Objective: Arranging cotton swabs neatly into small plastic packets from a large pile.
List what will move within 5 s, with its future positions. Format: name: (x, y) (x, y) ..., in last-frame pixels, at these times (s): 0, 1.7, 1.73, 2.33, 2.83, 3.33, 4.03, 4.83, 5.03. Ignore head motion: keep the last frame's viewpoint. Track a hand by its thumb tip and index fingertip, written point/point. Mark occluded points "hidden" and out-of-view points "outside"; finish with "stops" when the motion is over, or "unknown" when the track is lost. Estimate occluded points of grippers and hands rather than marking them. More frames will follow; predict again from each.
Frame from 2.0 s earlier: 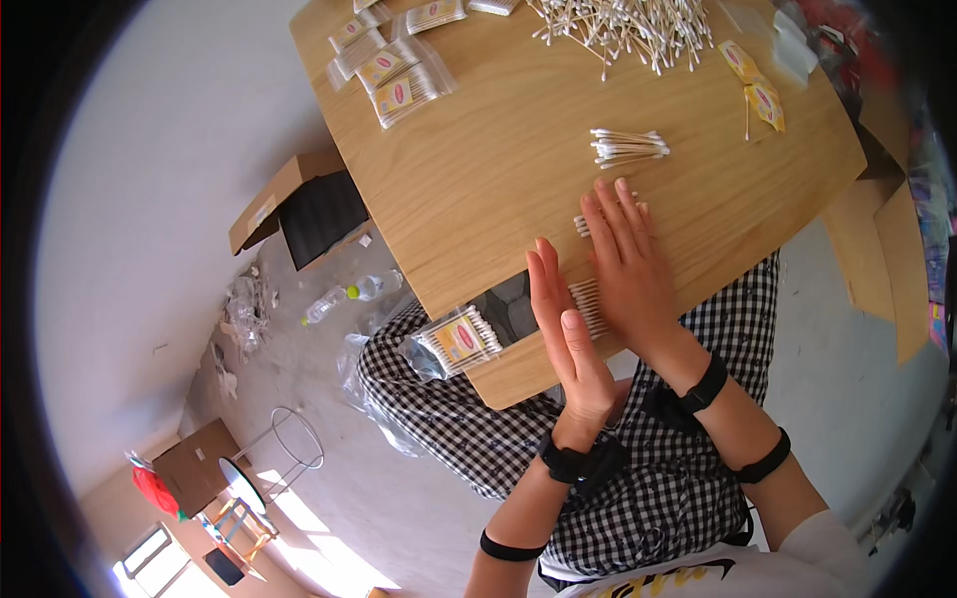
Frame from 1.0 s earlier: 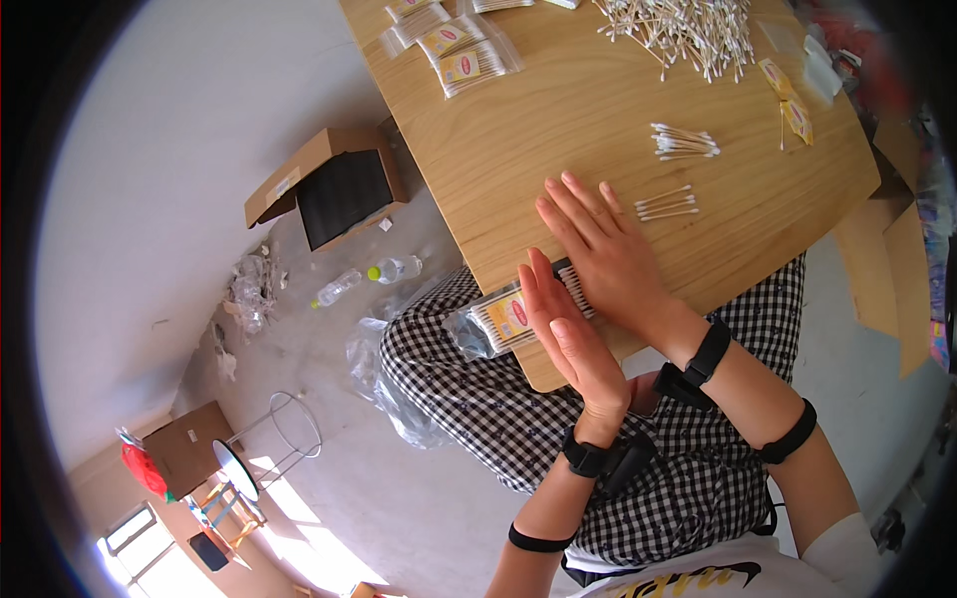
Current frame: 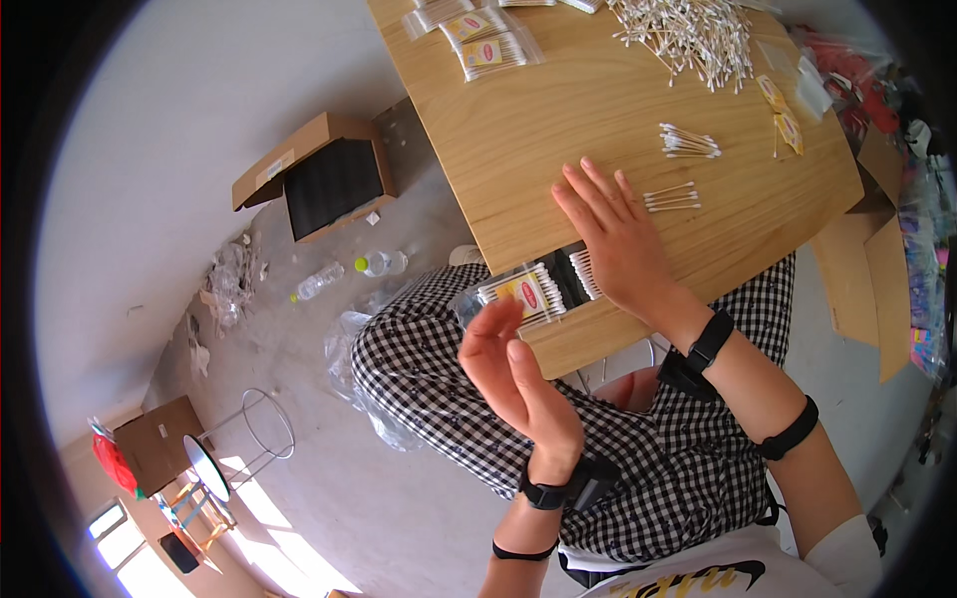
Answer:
clear swab packet with yellow label: (517, 296) (536, 307) (537, 307) (526, 301) stops
left hand: (513, 341)/(492, 305) (495, 259)/(498, 286) (499, 259)/(500, 284) (438, 276)/(475, 307) (460, 294)/(491, 313) (487, 322)/(500, 317) (517, 307)/(515, 310) (469, 280)/(494, 298) (472, 282)/(495, 303)
right hand: (592, 229)/(563, 187) (527, 260)/(506, 213) (516, 268)/(499, 215) (613, 244)/(579, 195) (599, 251)/(567, 202) (590, 259)/(559, 210) unknown

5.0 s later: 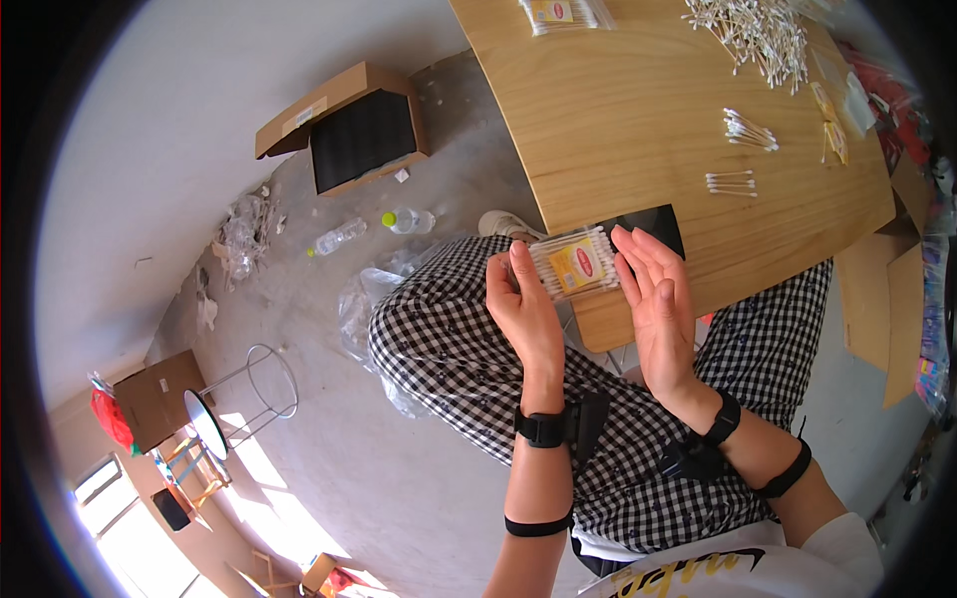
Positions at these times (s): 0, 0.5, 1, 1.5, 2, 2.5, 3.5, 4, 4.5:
bunch of cotton swabs: (751, 132) (751, 132) (751, 132) (751, 132) (745, 137) (702, 208) (714, 204) stops
left hand: (514, 244)/(534, 268) (512, 246)/(530, 271) (507, 244)/(528, 270) (528, 242)/(519, 252) (612, 273)/(593, 243) (688, 286)/(674, 224) (675, 219)/(681, 170) (675, 203)/(675, 179) (673, 193)/(679, 177)

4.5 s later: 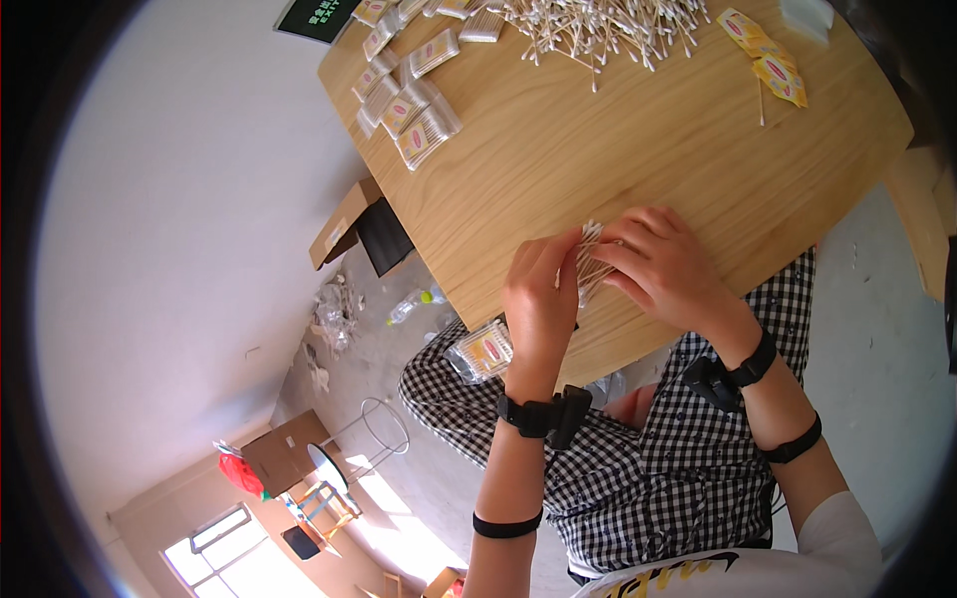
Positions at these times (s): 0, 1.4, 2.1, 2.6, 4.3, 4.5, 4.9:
bunch of cotton swabs: (589, 263) (607, 279) (612, 259) (612, 278) (612, 270) stops
small crisscrossed bunch of cotton swabs: hidden (557, 212) (557, 212) (556, 219) (580, 184) stops
left hand: (573, 249)/(573, 231) (651, 303)/(598, 254) (640, 281)/(579, 236) (629, 278)/(588, 242) (659, 294)/(583, 242) (658, 288)/(581, 236) (650, 284)/(574, 229)
right hand: (615, 276)/(606, 261) (643, 243)/(633, 222) (665, 212)/(656, 196) (591, 220)/(589, 203) (628, 247)/(604, 235) (633, 252)/(612, 238) (619, 246)/(607, 233)

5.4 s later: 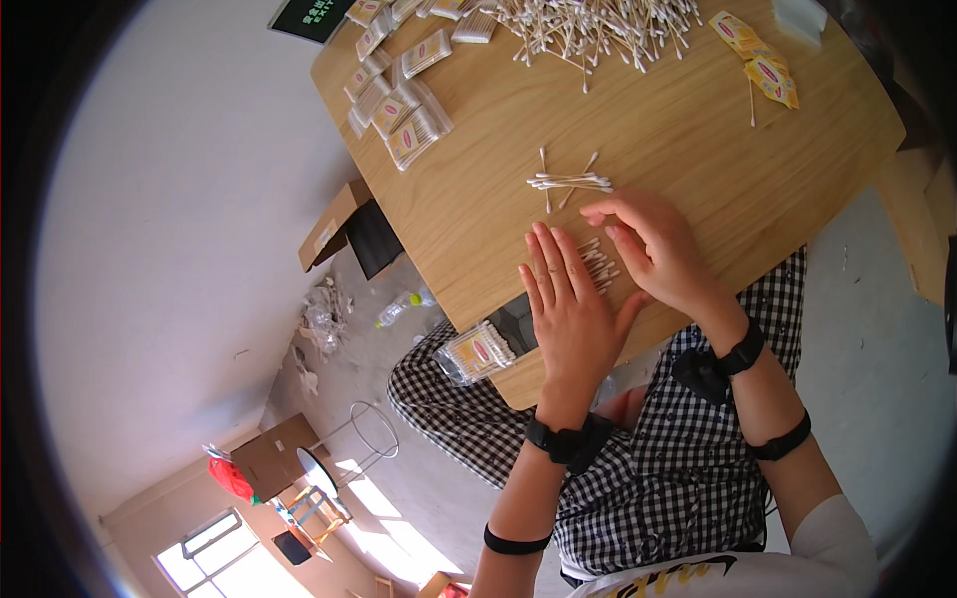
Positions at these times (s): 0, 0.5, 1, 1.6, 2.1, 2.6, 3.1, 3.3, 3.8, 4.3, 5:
bunch of cotton swabs: (592, 268) (579, 246) (585, 275) (594, 282) (589, 294) (596, 284) (595, 284) (592, 271) (585, 293) (585, 293) (589, 299)
left hand: (641, 290)/(557, 235) (630, 274)/(550, 222) (637, 307)/(551, 256) (651, 325)/(573, 269) unknown
right hand: (614, 226)/(597, 214) (613, 224)/(598, 211) (610, 243)/(590, 229) (606, 250)/(603, 246) (610, 264)/(608, 262) (609, 247)/(608, 246) (612, 238)/(601, 233) (615, 232)/(600, 224) (623, 226)/(611, 204) (626, 256)/(593, 213) (657, 230)/(614, 200)

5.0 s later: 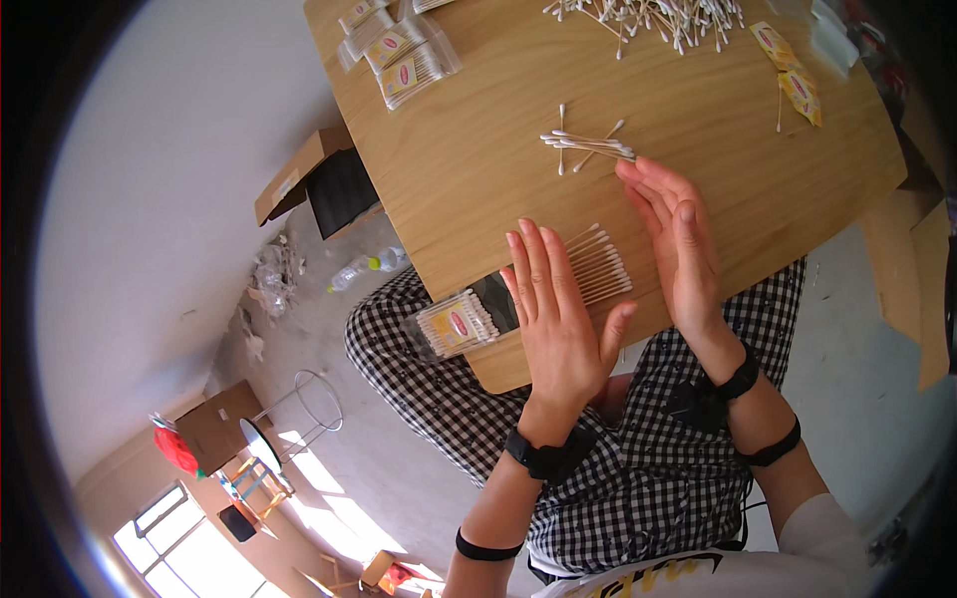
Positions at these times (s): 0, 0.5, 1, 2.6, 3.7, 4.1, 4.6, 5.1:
bunch of cotton swabs: (592, 269) (601, 262) (601, 265) hidden (584, 284) (571, 290) stops
left hand: (621, 309)/(534, 234) (651, 310)/(572, 238) (653, 309)/(573, 239) unknown
right hand: (687, 201)/(636, 165) (649, 265)/(648, 281) (649, 263)/(644, 274) (642, 239)/(629, 245) (646, 216)/(634, 186) (571, 241)/(558, 184) (563, 256)/(543, 206) (561, 245)/(538, 199)

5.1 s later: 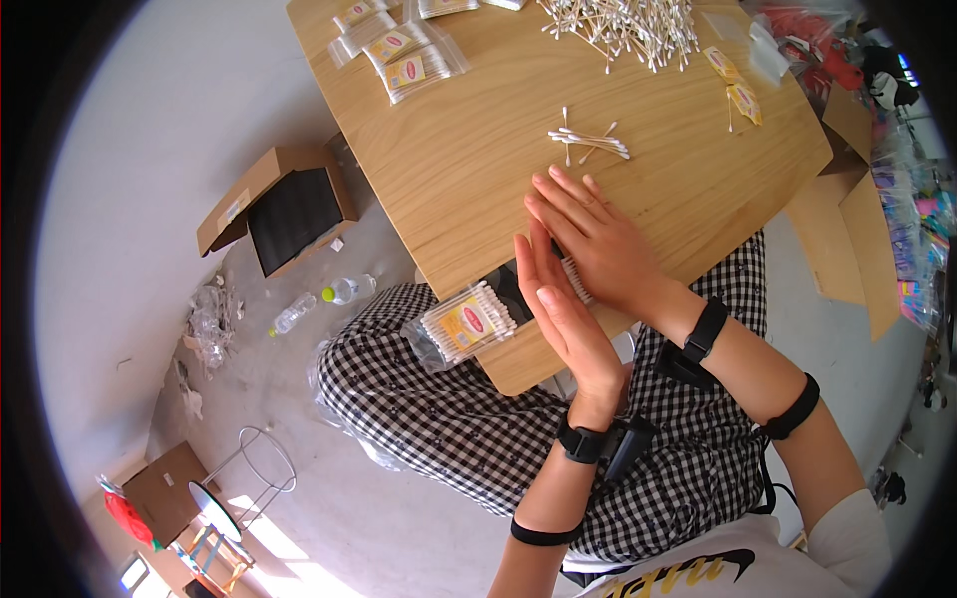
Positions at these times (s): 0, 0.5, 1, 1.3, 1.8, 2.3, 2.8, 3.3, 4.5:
bunch of cotton swabs: (577, 280) (573, 274) (532, 282) (517, 284) (501, 299) hidden hidden hidden hidden
small crisscrossed bunch of cotton swabs: (589, 142) (589, 142) (589, 142) (589, 142) (589, 142) (589, 142) (589, 142) hidden (616, 208)
left hand: (535, 289)/(518, 238) (539, 286)/(521, 233) (419, 286)/(403, 278) (424, 276)/(441, 298) (426, 275)/(451, 294) (442, 274)/(450, 291) (415, 292)/(402, 298) (592, 229)/(577, 183) (607, 233)/(589, 172)
right hand: (558, 244)/(537, 201) (558, 242)/(536, 196) (533, 241)/(506, 192) (516, 247)/(487, 198) (503, 257)/(469, 211) (448, 285)/(435, 230) (516, 224)/(477, 163) (603, 188)/(601, 179) (615, 210)/(620, 196)

